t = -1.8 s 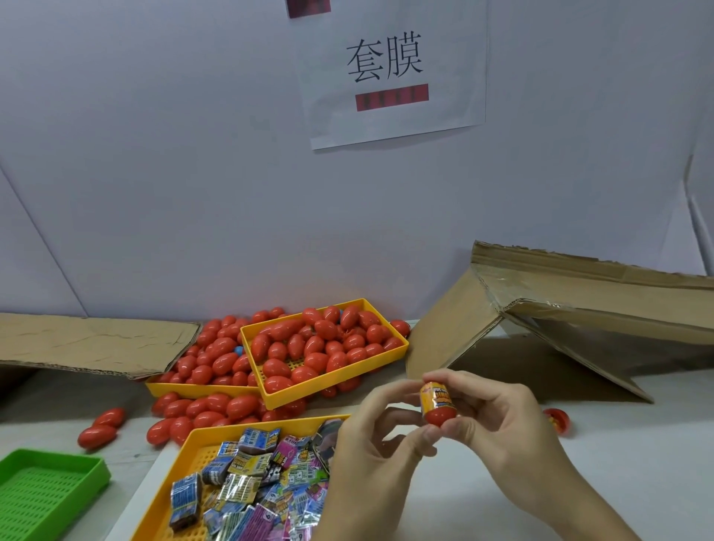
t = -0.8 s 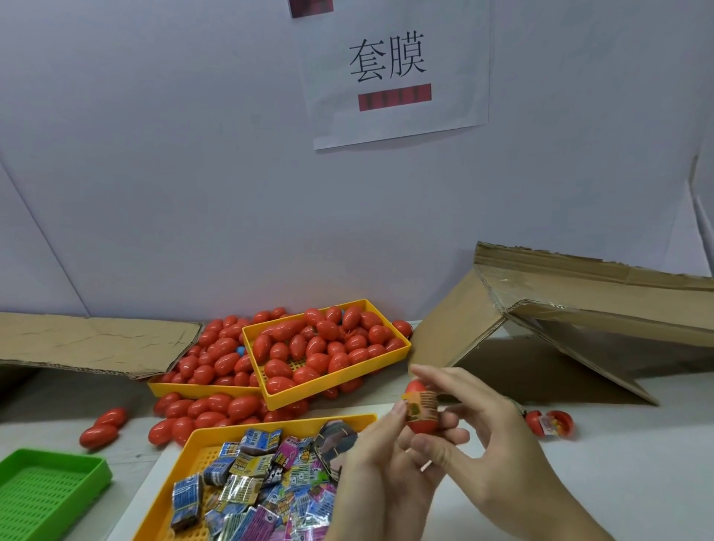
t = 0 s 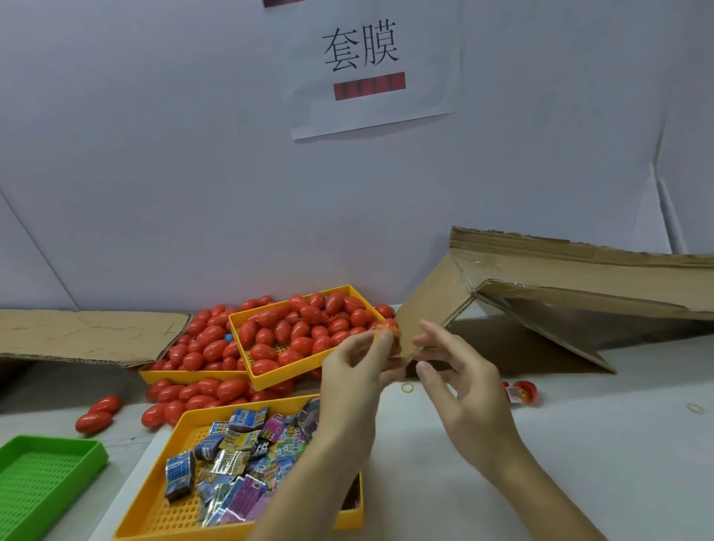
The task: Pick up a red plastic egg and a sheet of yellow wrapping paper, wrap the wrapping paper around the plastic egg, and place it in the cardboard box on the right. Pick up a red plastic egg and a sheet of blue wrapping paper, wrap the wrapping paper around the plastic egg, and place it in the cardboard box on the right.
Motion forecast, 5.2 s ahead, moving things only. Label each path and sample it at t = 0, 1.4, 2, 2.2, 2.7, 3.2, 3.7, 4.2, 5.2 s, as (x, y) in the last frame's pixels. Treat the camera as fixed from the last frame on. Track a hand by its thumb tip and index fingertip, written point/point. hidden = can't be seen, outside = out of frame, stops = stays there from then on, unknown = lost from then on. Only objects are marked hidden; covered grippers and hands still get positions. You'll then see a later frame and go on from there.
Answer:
red plastic egg: hidden hidden (324, 337) (325, 345) (271, 355) (245, 355) (251, 359) (336, 394) (300, 380)
blue wrapper sleeve: hidden hidden hidden hidden hidden hidden (319, 385) (383, 384) (380, 388)
left hand: (390, 330)/(397, 334) (275, 346)/(285, 352) (275, 352)/(284, 353) (309, 365)/(304, 352) (289, 352)/(279, 342) (262, 346)/(257, 339) (267, 345)/(272, 352) (355, 371)/(351, 391) (326, 352)/(333, 371)
right hand: (415, 363)/(420, 324) (324, 335)/(320, 333) (311, 335)/(316, 326) (326, 336)/(324, 337) (331, 375)/(322, 375) (274, 418)/(279, 407) (311, 371)/(308, 376) (379, 369)/(378, 366) (372, 373)/(375, 369)

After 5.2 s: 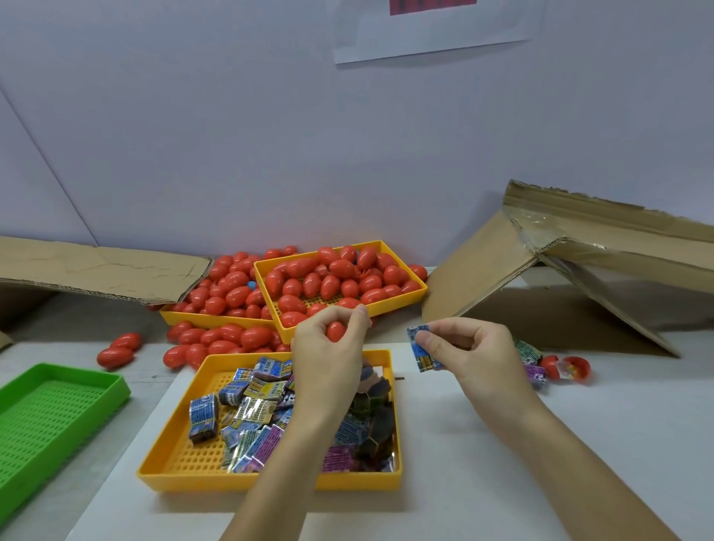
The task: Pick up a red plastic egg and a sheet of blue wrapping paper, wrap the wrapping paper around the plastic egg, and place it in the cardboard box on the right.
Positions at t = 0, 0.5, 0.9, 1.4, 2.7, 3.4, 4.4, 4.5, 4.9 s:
red plastic egg: (336, 331) (383, 348) (383, 348) (373, 345) (384, 349) (367, 343) (391, 342) (388, 340) (399, 340)
blue wrapper sleeve: (424, 348) (446, 335) (430, 338) (412, 338) (427, 347) (416, 333) (448, 326) stops
left hand: (365, 304)/(373, 325) (412, 324)/(416, 346) (424, 329)/(427, 337) (399, 328)/(405, 335) (412, 331)/(420, 326) (397, 321)/(409, 329) (390, 322)/(407, 326) (380, 321)/(407, 320) (414, 337)/(414, 330)
right hand: (415, 331)/(420, 327) (441, 316)/(443, 313) (434, 321)/(427, 321) (429, 324)/(419, 328) (424, 321)/(417, 329) (419, 311)/(410, 330) (455, 313)/(449, 315) (455, 311)/(449, 313) (453, 310)/(442, 314)

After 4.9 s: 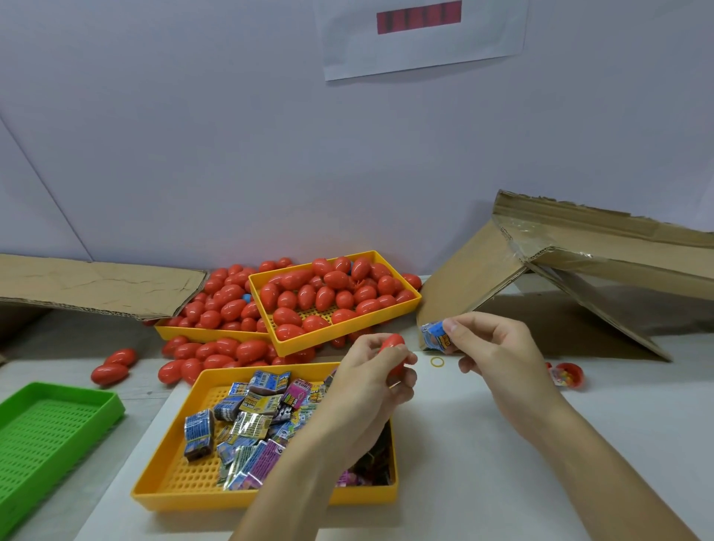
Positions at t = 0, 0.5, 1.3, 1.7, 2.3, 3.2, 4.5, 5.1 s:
red plastic egg: (393, 351) (409, 348) (414, 350) stops
left hand: (407, 348)/(408, 340) (407, 336)/(413, 336) (414, 336)/(418, 334) (405, 334)/(419, 332) (406, 334)/(421, 328) (404, 333)/(421, 328) (410, 337)/(420, 327) (418, 335)/(423, 334)
right hand: (445, 320)/(435, 325) (439, 327)/(431, 328) (444, 331)/(431, 331) (444, 334)/(433, 330) (446, 336)/(434, 334) (444, 341)/(432, 338) (444, 339)/(431, 339) (442, 344)/(427, 334)

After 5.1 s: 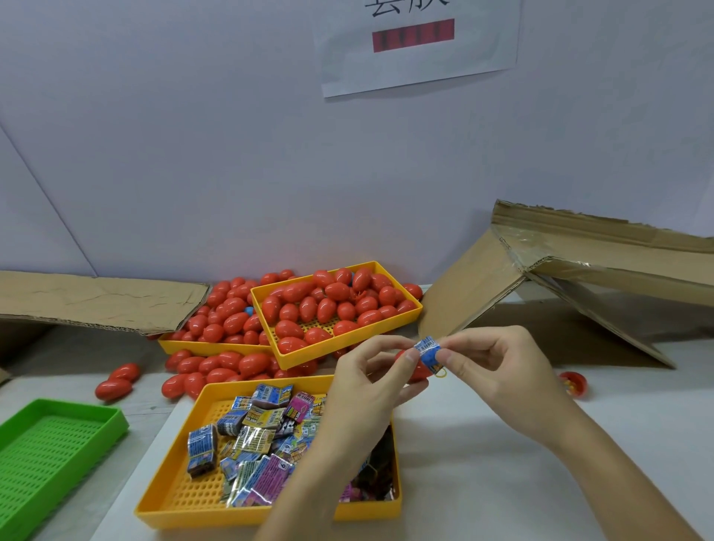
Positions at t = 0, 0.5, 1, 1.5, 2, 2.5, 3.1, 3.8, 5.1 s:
red plastic egg: (415, 365) (406, 352) (405, 346) (404, 348) (405, 349) (406, 350) (409, 355) (400, 361) (368, 370)
blue wrapper sleeve: (428, 354) (416, 338) (411, 338) (419, 339) (421, 342) (422, 341) (426, 342) (442, 339) (417, 362)
left hand: (419, 347)/(424, 346) (401, 339)/(409, 336) (395, 335)/(399, 323) (407, 342)/(405, 329) (412, 345)/(410, 333) (418, 346)/(413, 334) (424, 349)/(415, 337) (402, 345)/(420, 345) (405, 352)/(413, 360)
right hand: (442, 356)/(428, 346) (435, 344)/(428, 321) (409, 350)/(420, 319) (427, 346)/(424, 317) (425, 347)/(428, 329) (431, 345)/(423, 323) (434, 342)/(427, 329) (445, 335)/(436, 335) (436, 355)/(417, 352)

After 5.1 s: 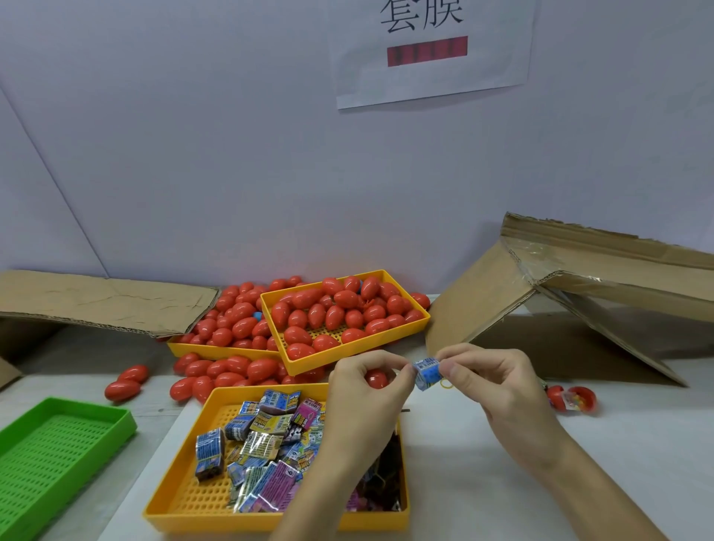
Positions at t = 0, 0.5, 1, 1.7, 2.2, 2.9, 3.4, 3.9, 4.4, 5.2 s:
red plastic egg: (377, 379) (379, 378) (408, 360) (415, 362) (411, 360) (410, 359) (412, 362) stops
blue wrapper sleeve: (427, 373) (430, 369) (440, 356) (437, 359) (437, 358) (431, 356) stops
left hand: (414, 362)/(422, 370) (417, 356)/(424, 362) (415, 360)/(406, 344) (422, 360)/(421, 337) (415, 355)/(414, 341) (415, 353)/(411, 340) (421, 357)/(417, 345) (420, 357)/(418, 344) (420, 357)/(418, 346) (420, 360)/(424, 346)
right hand: (446, 367)/(427, 362) (447, 359)/(430, 359) (458, 359)/(447, 347) (454, 363)/(439, 355) (452, 362)/(438, 351) stops

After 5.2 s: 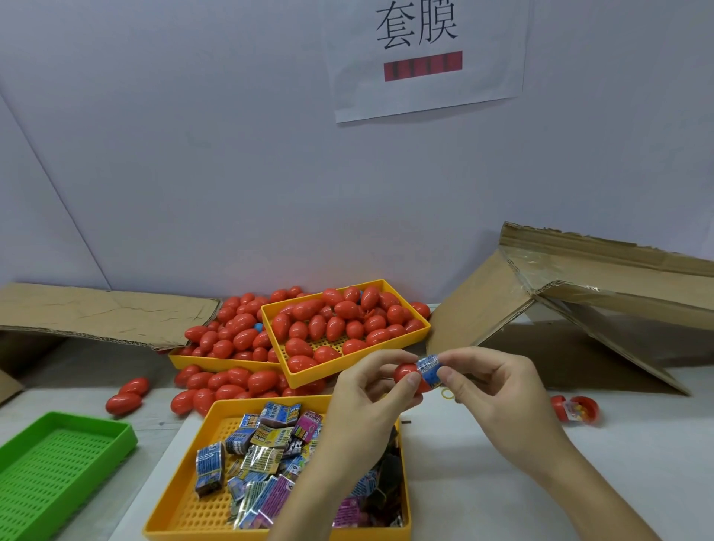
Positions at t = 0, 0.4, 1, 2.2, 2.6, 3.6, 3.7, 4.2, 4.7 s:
blue wrapper sleeve: (428, 370) (435, 363) (434, 359) (425, 364) (426, 364) (417, 361) (417, 361) (411, 365) (420, 369)
left hand: (420, 372)/(424, 358) (415, 365)/(416, 350) (414, 363)/(413, 350) (429, 379)/(414, 359) (430, 378)/(415, 360) (400, 361)/(417, 352) (399, 363)/(416, 350) (393, 363)/(421, 362) (406, 352)/(440, 373)
right hand: (444, 376)/(435, 359) (449, 371)/(440, 351) (444, 367)/(440, 353) (432, 369)/(434, 345) (440, 369)/(435, 345) (416, 383)/(424, 346) (415, 382)/(425, 343) (411, 380)/(426, 355) (404, 399)/(410, 346)

